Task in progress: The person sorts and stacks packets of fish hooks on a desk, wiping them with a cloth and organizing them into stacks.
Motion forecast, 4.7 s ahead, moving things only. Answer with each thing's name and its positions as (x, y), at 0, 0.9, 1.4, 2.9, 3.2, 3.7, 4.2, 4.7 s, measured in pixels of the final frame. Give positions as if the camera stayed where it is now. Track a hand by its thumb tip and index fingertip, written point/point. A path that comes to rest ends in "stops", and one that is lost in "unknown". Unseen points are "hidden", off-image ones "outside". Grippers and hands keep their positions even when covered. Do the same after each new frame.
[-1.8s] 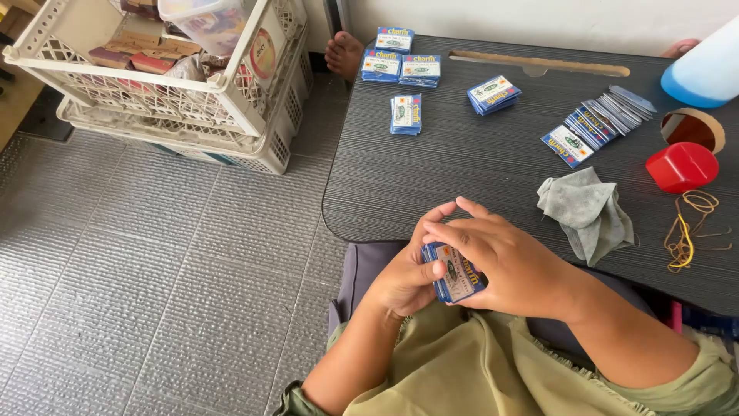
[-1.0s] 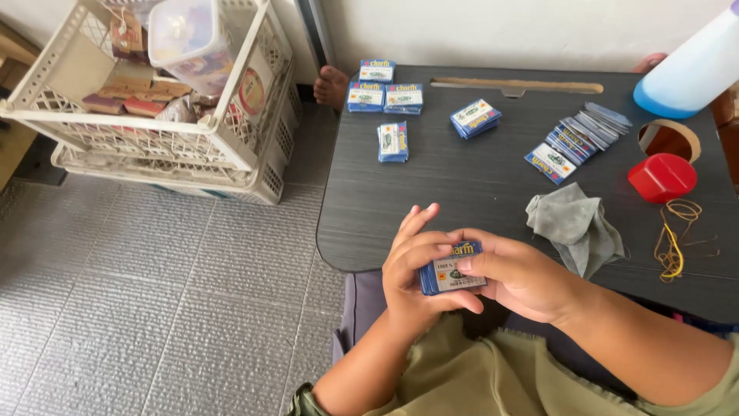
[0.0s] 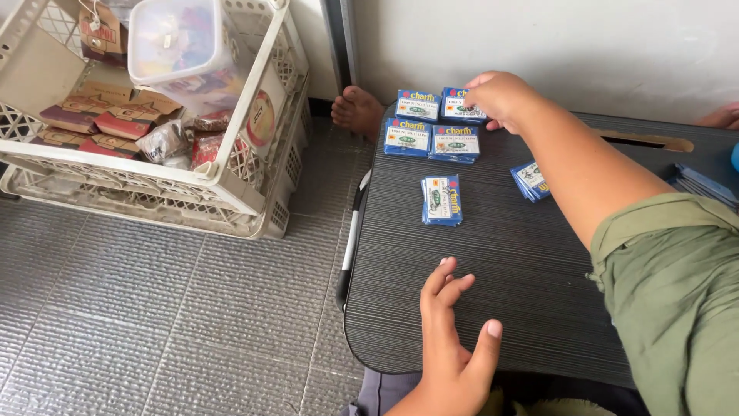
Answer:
stack of blue hook packets: (441, 199) (441, 199) (434, 212) (533, 278) (531, 261) (528, 235) (546, 195) (549, 184)
stack of blue hook packets: (532, 180) (532, 180) (532, 180) (524, 178) (546, 179) (543, 172) (546, 145) (544, 149)
left hand: (492, 322)/(469, 278) (486, 325)/(465, 284) (485, 331)/(466, 290) (504, 294)/(511, 260) (498, 265)/(508, 242) (503, 236)/(519, 217) (520, 195)/(537, 171) (533, 205)/(530, 149)
right hand: (468, 103)/(465, 93) (415, 187)/(449, 154) (442, 237)/(438, 214) (514, 202)/(538, 155) (579, 194)/(538, 161) (532, 188)/(556, 149) (552, 172)/(532, 141) (556, 142)/(521, 137)

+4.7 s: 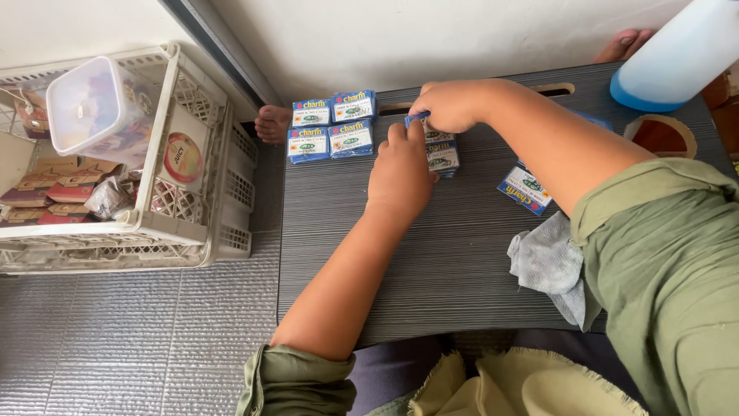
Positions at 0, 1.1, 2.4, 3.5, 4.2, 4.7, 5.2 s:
blue hook packet: (525, 190) (529, 191) (545, 274) (652, 328) (679, 268) (668, 260) (671, 255)
left hand: (434, 179)/(416, 129) (523, 315)/(519, 277) (531, 272)/(529, 272) (669, 362)/(662, 352) (700, 265)/(703, 273) (688, 250)/(696, 257) (683, 247)/(688, 252)
right hand: (435, 118)/(412, 119) (552, 214)/(557, 191) (686, 256)/(685, 257) (713, 355)/(706, 344) (732, 268)/outside (713, 257)/(718, 252) (719, 259)/(723, 253)

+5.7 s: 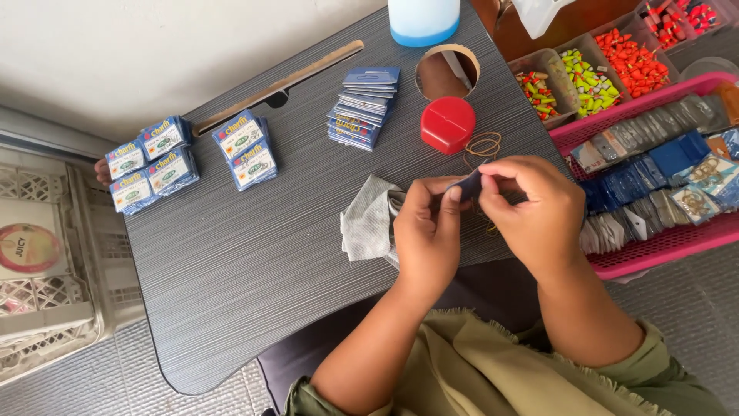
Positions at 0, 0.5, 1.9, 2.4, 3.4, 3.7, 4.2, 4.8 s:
fanned pile of blue hook packets: (364, 106) (364, 106) (364, 106) (364, 106) (364, 106) (364, 106) (364, 106) (353, 122)
grey cloth: (369, 221) (369, 221) (358, 240) (307, 261) (289, 336) (286, 319) (311, 275) (326, 276)
blue hook packet: (466, 187) (468, 191) (273, 277) (294, 281) (302, 288) (282, 340) (262, 270) (255, 277)
left hand: (453, 186)/(458, 187) (462, 203)/(463, 204) (269, 284)/(269, 255) (300, 298)/(309, 268) (279, 294)/(297, 253) (225, 315)/(269, 258) (280, 262)/(246, 247) (271, 269)/(240, 254)
right hand: (489, 172)/(487, 171) (492, 198)/(492, 163) (359, 276)/(335, 216) (314, 257)/(286, 247) (285, 339)/(275, 312) (275, 328)/(272, 304) (306, 312)/(309, 246) (356, 156)/(325, 79)

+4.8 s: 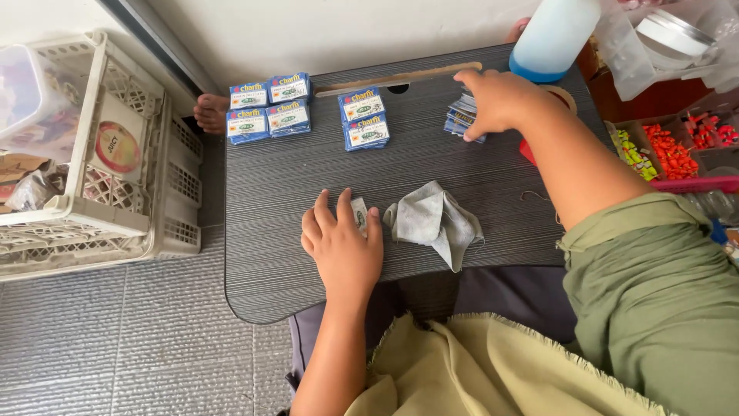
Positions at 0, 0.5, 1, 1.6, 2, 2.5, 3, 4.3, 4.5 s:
grey cloth: (434, 222) (434, 222) (434, 222) (434, 222) (434, 222) (434, 222) (452, 234) (597, 255) (500, 252)
blue hook packet: hidden hidden hidden (496, 92) (489, 96) (405, 250) (401, 254) (448, 227) (483, 216)
left hand: (373, 213)/(346, 193) (372, 212)/(347, 193) (372, 211)/(349, 194) (371, 213)/(349, 194) (358, 218)/(338, 195) (387, 249)/(366, 210) (380, 260)/(361, 231) (430, 232)/(425, 227) (453, 224)/(461, 207)
right hand: (466, 141)/(457, 73) (481, 105)/(473, 71) (481, 120)/(476, 87) (509, 89)/(492, 80) (510, 97)/(493, 73) (431, 215)/(419, 185) (452, 243)/(444, 212) (633, 236)/(593, 214) (492, 265)/(498, 239)

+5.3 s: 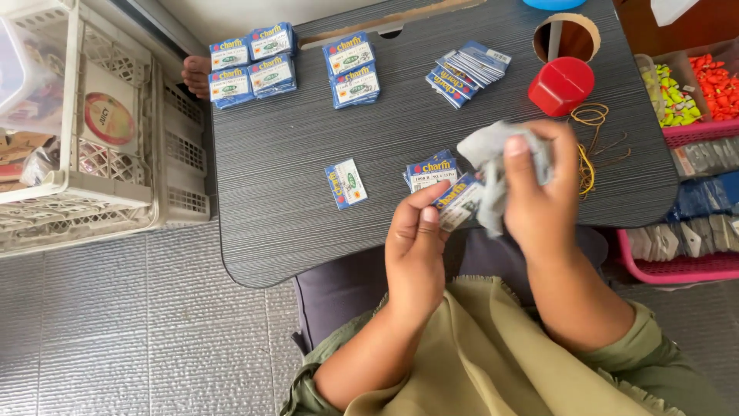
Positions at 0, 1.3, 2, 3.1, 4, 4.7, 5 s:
grey cloth: (499, 168) (547, 225) (557, 211) (505, 241) (480, 266) (529, 238) (570, 224)
blue hook packet: (458, 203) (292, 230) stops
blue hook packet: (432, 176) (432, 176) (436, 165) (475, 198) (431, 247) (303, 251) (260, 252)
left hand: (428, 211)/(440, 185) (327, 180)/(287, 165) (423, 183)/(413, 186) (447, 202)/(453, 185) (380, 246)/(468, 196) (275, 220)/(221, 208) (369, 195)/(331, 169)
right hand: (508, 146)/(517, 134) (569, 194)/(551, 177) (579, 184)/(581, 171) (488, 211)/(501, 187) (470, 262)/(471, 240) (549, 221)/(536, 198) (600, 206)/(605, 186)

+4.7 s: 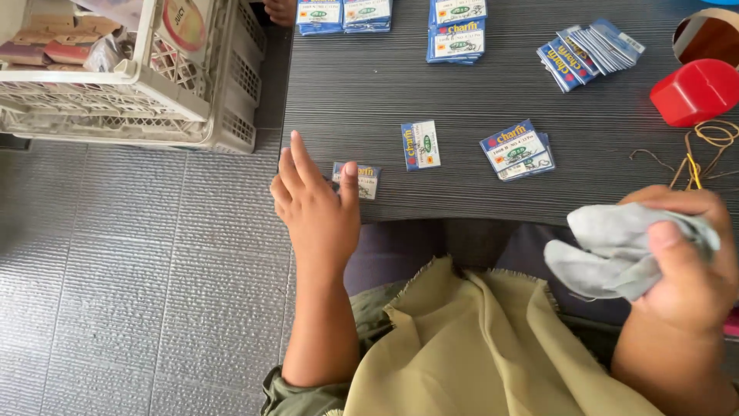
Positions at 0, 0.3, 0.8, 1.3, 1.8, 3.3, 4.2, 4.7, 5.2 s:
grey cloth: (624, 248) (677, 245) (714, 241) (637, 219) (655, 222) (562, 249) (569, 240) (593, 232) (489, 273)
blue hook packet: (369, 205) (319, 196) stops
blue hook packet: (512, 146) (512, 146) (534, 142) (571, 177) (571, 177) (563, 218) (575, 205) (536, 236) (494, 219)
blue hook packet: (530, 163) (530, 163) (500, 159) (522, 141) (521, 153) (516, 155) stops
left hand: (349, 165)/(294, 138) (457, 162)/(425, 124) (510, 172)/(496, 145) (511, 149)/(519, 126) (528, 160)/(522, 121) (526, 234)/(550, 222) (552, 229)/(561, 192) (510, 204)/(532, 200) (469, 193)/(528, 167)
right hand: (662, 236)/(644, 208) (726, 233)/outside outside (656, 193)/(656, 180) (684, 195)/(685, 181) (562, 237)/(566, 227) (568, 221)/(571, 213) (585, 219)/(597, 210) (483, 260)/(484, 246)

